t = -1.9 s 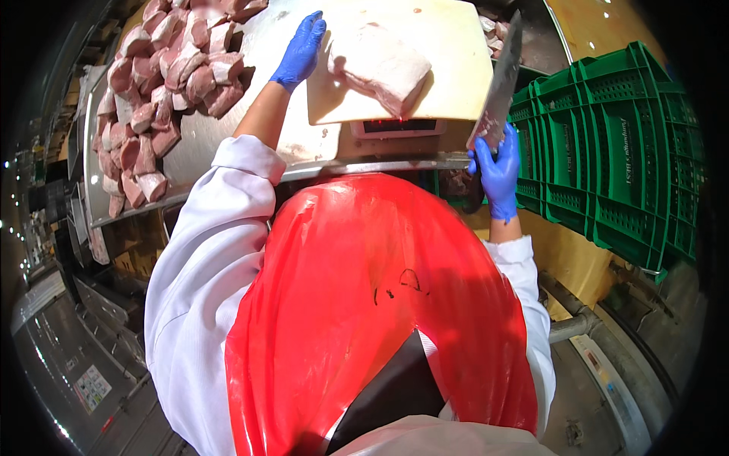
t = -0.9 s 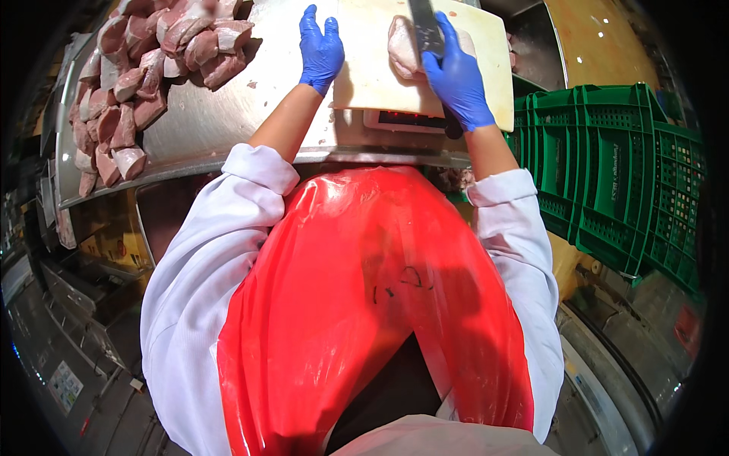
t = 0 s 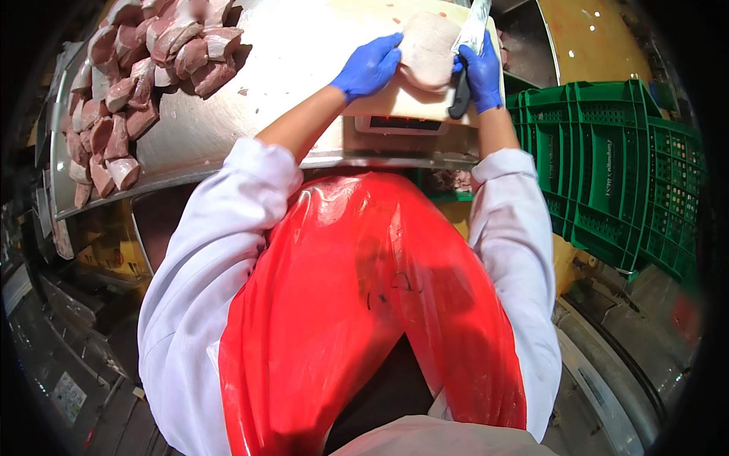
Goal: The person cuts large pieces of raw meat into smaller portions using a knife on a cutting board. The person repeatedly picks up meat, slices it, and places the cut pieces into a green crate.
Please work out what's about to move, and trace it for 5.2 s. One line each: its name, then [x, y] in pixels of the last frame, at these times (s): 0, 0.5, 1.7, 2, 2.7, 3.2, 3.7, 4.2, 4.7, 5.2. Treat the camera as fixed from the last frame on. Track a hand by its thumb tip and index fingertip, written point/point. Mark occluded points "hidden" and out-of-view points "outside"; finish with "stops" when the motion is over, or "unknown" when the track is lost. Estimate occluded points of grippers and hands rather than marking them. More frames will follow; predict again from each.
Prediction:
large black-handled knife: [470, 46] [402, 65] [408, 113] [415, 145] [383, 56] [370, 87] stops
small pork trimming: hidden [390, 72] [373, 59] outside hidden hidden hidden hidden hidden hidden
heap of meat scraps: [451, 180] [451, 180] [451, 180] [451, 180] [451, 180] [455, 137] [441, 138] [447, 136] [439, 139] [470, 135]
left hand: [394, 49]/[396, 35] [335, 42]/[333, 34] [367, 50]/[359, 48] outside outside [255, 148]/[253, 149] [239, 170]/[236, 167] [239, 174]/[233, 171] [242, 171]/[234, 167] [266, 151]/[257, 143]
right hand: [456, 48]/[471, 27] [416, 123]/[420, 79] [425, 191]/[426, 137] [413, 191]/[427, 147] [363, 99]/[383, 68] [466, 138]/[476, 128] [467, 139]/[474, 133] [455, 142]/[466, 138] [434, 140]/[440, 132] [463, 128]/[465, 123]

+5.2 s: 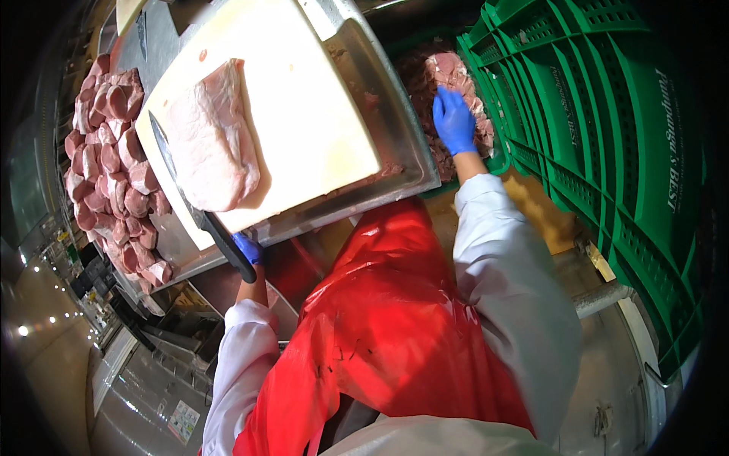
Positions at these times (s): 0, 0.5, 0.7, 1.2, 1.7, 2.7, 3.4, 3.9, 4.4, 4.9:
large black-handled knife: [191, 203] [191, 203] [191, 203] [191, 203] [319, 308] [299, 150] [236, 220] [223, 192] [224, 176] [377, 227]
fat-covered pork chunk: [213, 139] [213, 139] [213, 139] [213, 139] [213, 139] [239, 121] [219, 154] [200, 161] [210, 186] [210, 186]
small pork trimming: hidden hidden hidden hidden hidden hidden [209, 178] [212, 162] [226, 161] [181, 172]
heap of meat scraps: [450, 105] [415, 197] stops
left hand: [234, 224]/[226, 218] [242, 216]/[239, 216] [242, 213]/[239, 214] [212, 221]/[204, 213] [149, 196]/[121, 187] [214, 133]/[215, 95] [145, 150]/[151, 126] [227, 148]/[223, 136] [233, 148]/[228, 137] [173, 163]/[177, 164]
right hand: [435, 101]/[436, 91] [416, 95]/[413, 88] [423, 72]/[420, 70] [254, 240]/[228, 203] [335, 308]/[358, 277] [288, 169]/[294, 133] [290, 251]/[254, 209] [232, 203]/[209, 131] [284, 215]/[240, 165] [470, 259]/[409, 240]

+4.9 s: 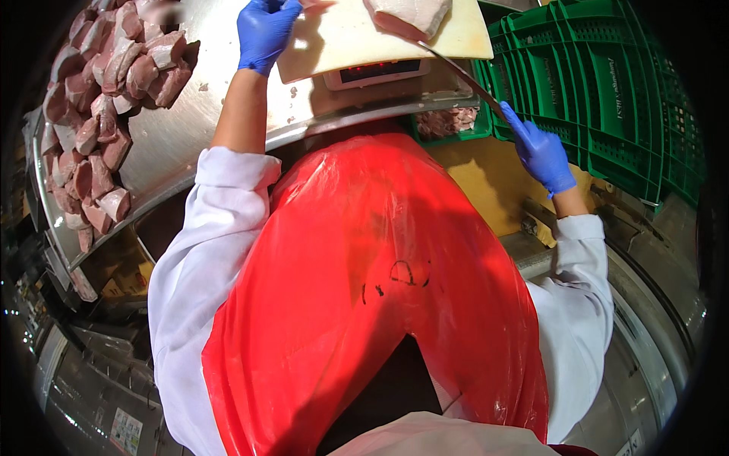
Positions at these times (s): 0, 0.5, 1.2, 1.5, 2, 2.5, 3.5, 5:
large black-handled knife: [481, 93] [531, 115] [447, 36] [384, 16] [480, 44] [439, 48] [369, 14] [508, 116]
fat-covered pork chunk: [408, 15] [437, 21] [427, 2] [427, 2] outside outside outside hidden
left hand: [289, 3]/[289, 7] outside [265, 14]/[216, 3] [271, 30]/[228, 21] [390, 31]/[378, 23] [377, 38]/[373, 34] [344, 30]/[340, 29] outside
right hand: [521, 136]/[504, 101] [507, 143]/[537, 122] [451, 72]/[465, 34] [425, 47]/[393, 14] [501, 86]/[500, 49] [484, 75]/[456, 47] [422, 64]/[386, 19] [488, 155]/[514, 130]

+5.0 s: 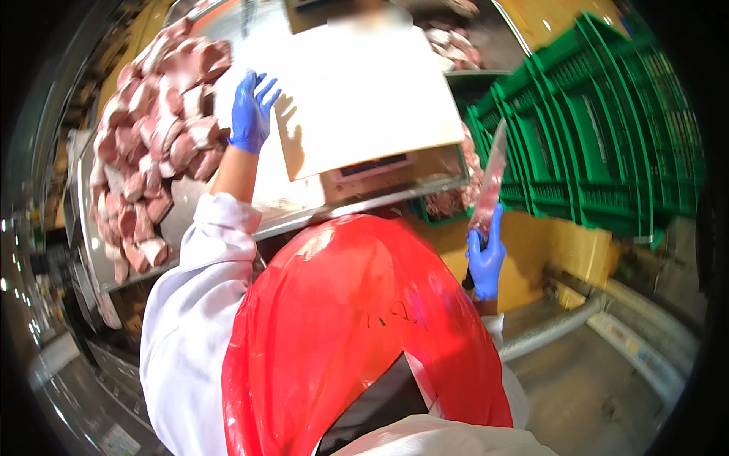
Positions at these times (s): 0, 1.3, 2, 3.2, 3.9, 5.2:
large black-handled knife: [490, 194] [406, 165] [483, 188] [490, 178] [506, 195] [449, 164]
tapered pink pork chunk: hidden [199, 106] [333, 110] [372, 104] [372, 104] hidden
left hand: [248, 76]/[259, 73] [211, 96]/[210, 82] [305, 93]/[334, 39] outside [360, 59]/[354, 7] [158, 8]/[166, 15]
right hand: [474, 234]/[498, 206] [396, 220]/[419, 180] [464, 232]/[496, 202] [481, 208]/[508, 179] [488, 225]/[515, 204] [437, 210]/[463, 172]

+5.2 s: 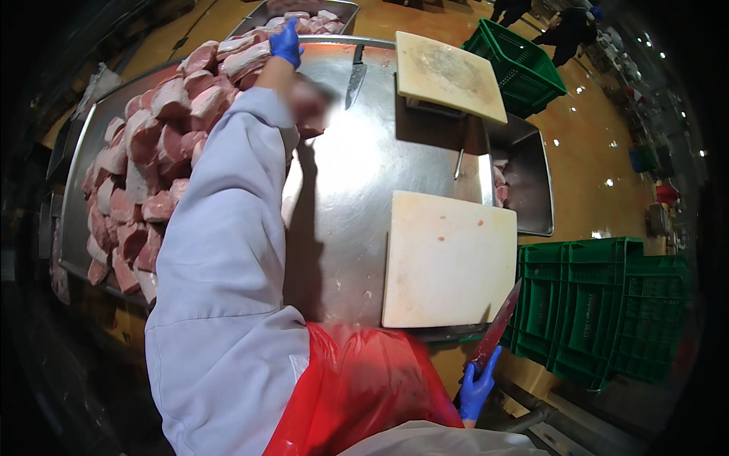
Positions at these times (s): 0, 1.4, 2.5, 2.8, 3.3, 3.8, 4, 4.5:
large black-handled knife: [493, 336] [514, 342] [502, 311] [509, 308] [500, 327] [488, 320] [488, 333] [482, 346]
thick pink pork chunk: hidden [446, 269] [457, 283] [462, 259] [311, 241] hidden hidden hidden
blocky pink pork chunk: hidden [311, 112] [311, 112] [311, 112] [311, 112] [311, 112] [311, 112] [325, 129]
left hand: [295, 15]/[290, 25] [440, 245]/[437, 228] [439, 299]/[451, 242] [444, 278]/[461, 233] [302, 239]/[315, 228] [302, 19]/[317, 28] [333, 84]/[307, 80] [322, 140]/[304, 123]
right hand: [473, 366]/[502, 346] [491, 365]/[518, 350] [486, 331]/[496, 316] [490, 329]/[503, 313] [480, 346]/[494, 333] [472, 348]/[489, 335] [464, 363]/[484, 354] [459, 364]/[475, 351]

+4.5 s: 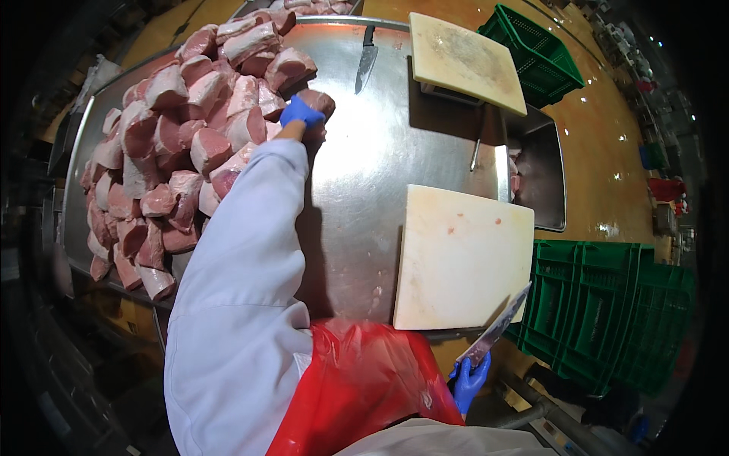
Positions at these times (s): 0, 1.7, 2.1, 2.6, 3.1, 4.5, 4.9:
large black-handled knife: [490, 336] [526, 351] [501, 299] [484, 259] [439, 302] [447, 245] [452, 270]
blocky pink pork chunk: [313, 109] [473, 287] [462, 267] [458, 266] [464, 259] stops
left hand: [311, 121]/[290, 105] [525, 214]/[551, 136] [444, 224]/[446, 208] [392, 249]/[367, 213] [401, 253]/[377, 210] [411, 262]/[411, 258] [417, 275]/[418, 271]
right hand: [466, 355]/[483, 342] [507, 364]/[521, 351] [487, 316]/[497, 299] [476, 265]/[493, 244] [438, 342]/[449, 314] [424, 285]/[451, 250] [442, 268]/[477, 240]

